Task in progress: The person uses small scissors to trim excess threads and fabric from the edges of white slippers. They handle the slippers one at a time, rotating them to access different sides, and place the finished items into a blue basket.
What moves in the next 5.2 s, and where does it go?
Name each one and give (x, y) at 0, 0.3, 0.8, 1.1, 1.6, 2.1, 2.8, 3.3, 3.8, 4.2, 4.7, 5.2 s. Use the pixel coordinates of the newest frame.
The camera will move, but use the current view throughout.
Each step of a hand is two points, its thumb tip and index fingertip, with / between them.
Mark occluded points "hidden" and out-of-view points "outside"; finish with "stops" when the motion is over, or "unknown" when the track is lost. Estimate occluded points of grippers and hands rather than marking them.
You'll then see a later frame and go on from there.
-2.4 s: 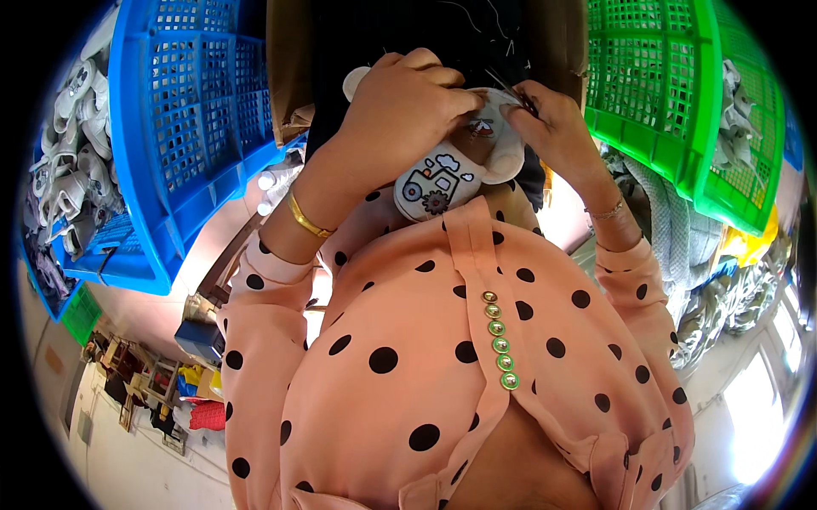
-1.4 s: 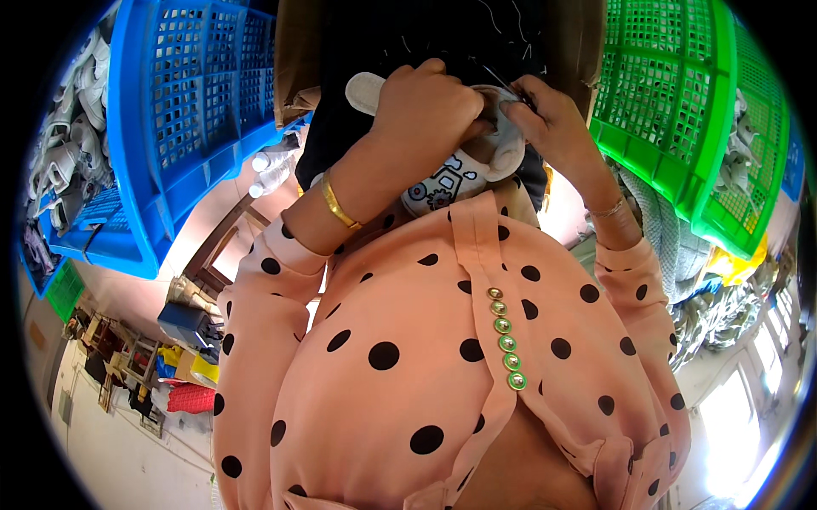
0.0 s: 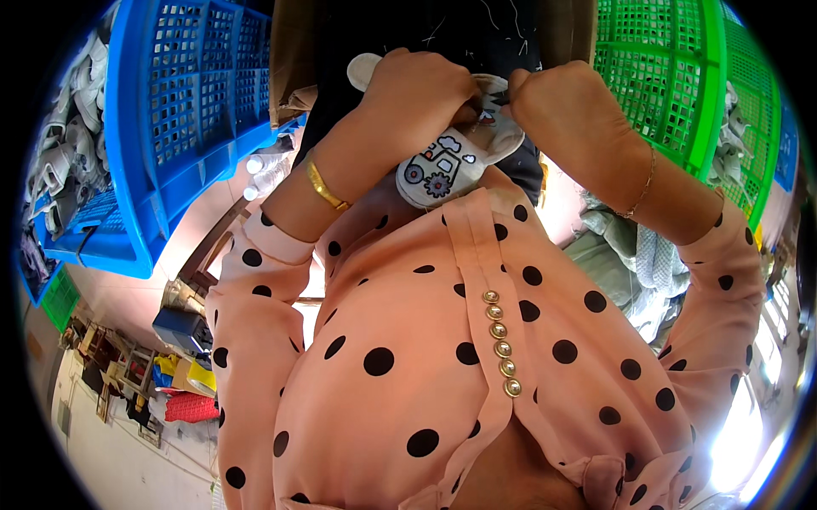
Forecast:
small metal thread snips: (503, 97) (503, 94) (508, 97) (501, 100) (508, 102) (503, 102) (540, 107) (517, 84) (522, 97) (540, 81) (573, 91) (602, 25)
white slipper with tractor print: (460, 150) (459, 146) (463, 145) (469, 146) (470, 150) (472, 153) (473, 130) (484, 89) (480, 95) (494, 90) (489, 8) outside
left hand: (461, 114)/(458, 102) (470, 106)/(466, 96) (464, 108)/(467, 102) (459, 114)/(464, 109) (456, 114)/(464, 113) (456, 118)/(464, 114) outside (453, 98)/(461, 84) (378, 43)/(392, 7) (472, 142)/(497, 100) (513, 49)/(507, 7) (484, 36)/(487, 14)
right hand: (542, 109)/(542, 113) (546, 109)/(544, 110) (548, 113)/(546, 110) (540, 117)/(538, 115) (548, 126)/(545, 123) (549, 129)/(545, 124) (528, 126)/(527, 85) (528, 99)/(519, 36) (525, 107)/(518, 48) (533, 92)/(529, 43) (507, 83)/(544, 23) (563, 19)/(553, 9)

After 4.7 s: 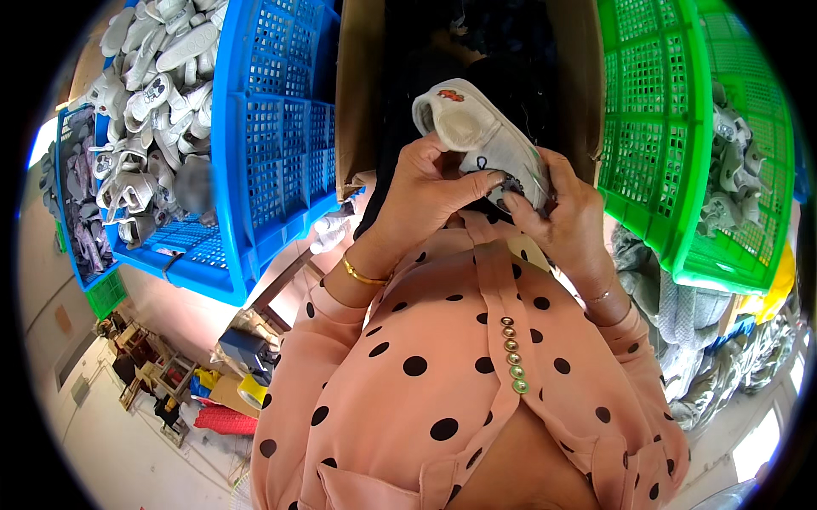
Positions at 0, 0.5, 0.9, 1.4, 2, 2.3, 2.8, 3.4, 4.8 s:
small metal thread snips: (549, 198) (579, 129) (598, 128) (739, 154) (581, 121) (559, 84) (551, 168) (537, 180) (510, 189)
white slipper with tractor print: (485, 140) (489, 123) (490, 117) hidden hidden hidden hidden hidden hidden
white slipper with tractor print: hidden hidden hidden hidden (240, 159) (159, 131) (477, 207) (487, 201) (488, 209)
left hand: (499, 177)/(497, 138) (476, 173)/(480, 151) (479, 202)/(496, 164) (168, 177)/(169, 174) (223, 152)/(225, 149) (133, 160)/(137, 148) (447, 155)/(450, 120) (451, 303)/(467, 285) (487, 161)/(491, 155)
right hand: (501, 197)/(528, 143) (545, 134)/(542, 119) (560, 130)/(549, 119) (750, 156)/(727, 127) (561, 127)/(550, 131) (523, 83)/(506, 90) (528, 184)/(514, 181) (518, 182)/(521, 210) (501, 202)/(530, 207)

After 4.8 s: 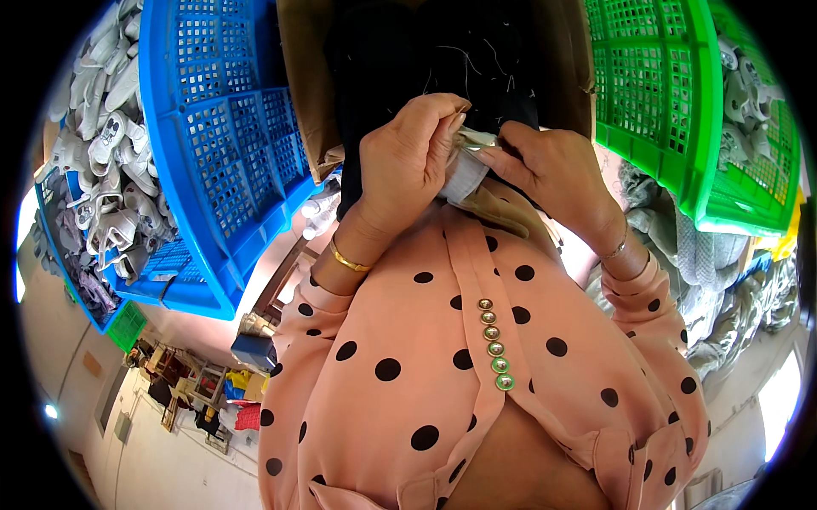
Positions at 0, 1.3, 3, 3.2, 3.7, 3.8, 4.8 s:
small metal thread snips: (488, 140) (520, 121) (511, 129) (497, 131) (498, 106) (516, 115) (502, 73)
white slipper with tractor print: (465, 168) (469, 159) (481, 161) (479, 162) (471, 159) (469, 159) (486, 128)
left hand: (451, 113)/(455, 105) (439, 141)/(434, 133) (464, 132)/(460, 136) (463, 134)/(461, 138) (435, 123)/(437, 127) (424, 119)/(427, 122) (461, 144)/(463, 120)
right hand: (478, 157)/(516, 157) (487, 138)/(493, 113) (506, 142)/(537, 125) (495, 145)/(531, 128) (495, 134)/(516, 108) (498, 142)/(514, 103) (480, 95)/(513, 69)

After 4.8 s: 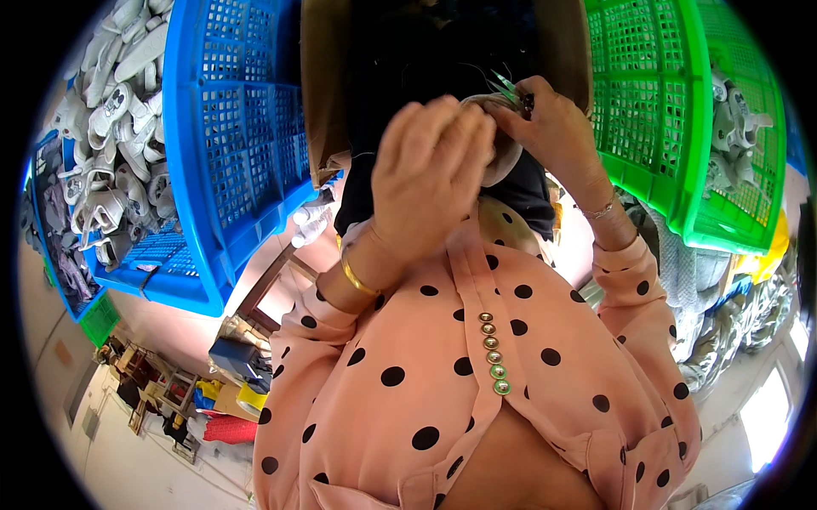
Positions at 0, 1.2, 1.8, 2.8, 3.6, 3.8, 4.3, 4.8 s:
small metal thread snips: (514, 94) (511, 88) (512, 91) (512, 140) (503, 136) (499, 134) (502, 140) (522, 161)
white slipper with tractor print: (498, 143) (462, 142) (484, 141) (463, 189) (463, 194) stops
left hand: (477, 154)/(483, 131) (355, 32)/(347, 13) (467, 177)/(473, 148) (460, 158)/(469, 143) (465, 169)/(475, 161) (459, 176)/(467, 167) (474, 169)/(472, 158) (478, 153)/(478, 149)
right hand: (493, 112)/(524, 92) (485, 105)/(518, 95) (485, 106)/(516, 92) (512, 154)/(521, 157) (505, 154)/(518, 145) (500, 152)/(513, 140) (498, 156)/(514, 145) (523, 174)/(557, 165)

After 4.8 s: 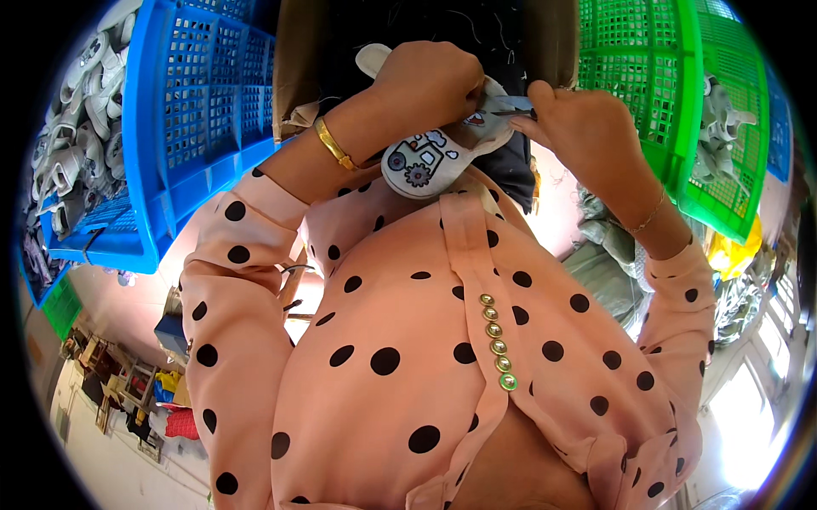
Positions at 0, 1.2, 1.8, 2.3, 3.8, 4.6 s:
small metal thread snips: (514, 106) hidden (516, 102) (485, 114) (460, 145) (486, 110)
white slipper with tractor print: (447, 145) (469, 145) (438, 142) (440, 196) (441, 206) (448, 197)
left hand: (464, 100)/(463, 97) (450, 54)/(460, 45) (420, 96)/(424, 101) (429, 114)/(439, 126) (433, 117)/(433, 135) (439, 132)/(426, 124)
right hand: (516, 119)/(552, 112) (536, 122)/(543, 123) (500, 130)/(542, 107) (448, 135)/(453, 134) (456, 163)/(499, 143) (456, 134)/(450, 137)

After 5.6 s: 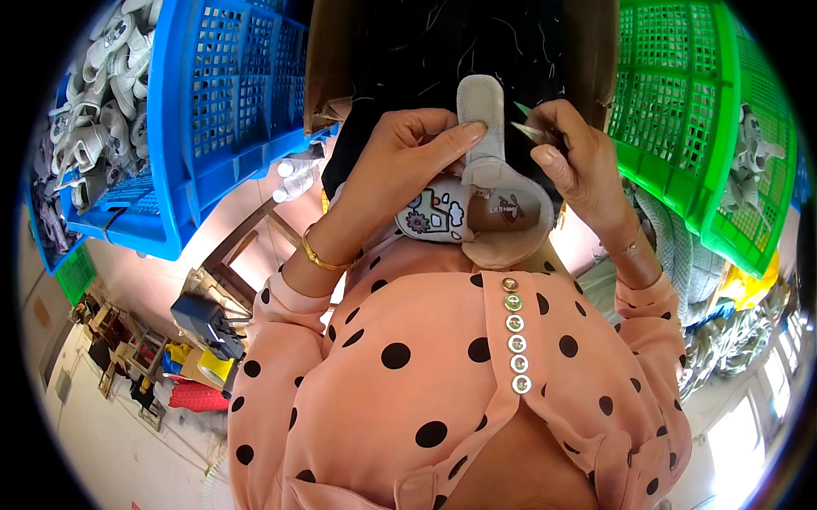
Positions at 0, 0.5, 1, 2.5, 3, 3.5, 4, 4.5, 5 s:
small metal thread snips: (536, 127) (530, 132) (530, 132) (532, 104) (582, 71) (587, 48) (557, 86) (551, 89) (587, 55)
white slipper with tractor print: (475, 210) (475, 214) (479, 216) (489, 213) (513, 62) (506, 174) (494, 162) (504, 163) (496, 159)
left hand: (480, 131)/(484, 146) (479, 134)/(482, 147) (485, 137)/(487, 154) (500, 159)/(500, 166) (522, 133)/(518, 118) (519, 103)/(507, 113) (471, 71)/(481, 100) (481, 81)/(478, 120) (477, 87)/(481, 115)
right hand: (518, 148)/(538, 138) (521, 148)/(572, 145) (525, 150)/(576, 147) (532, 110)/(553, 91) (509, 86)/(549, 59) (535, 63)/(547, 23) (547, 113)/(600, 102) (547, 114)/(605, 118) (542, 84)/(572, 74)

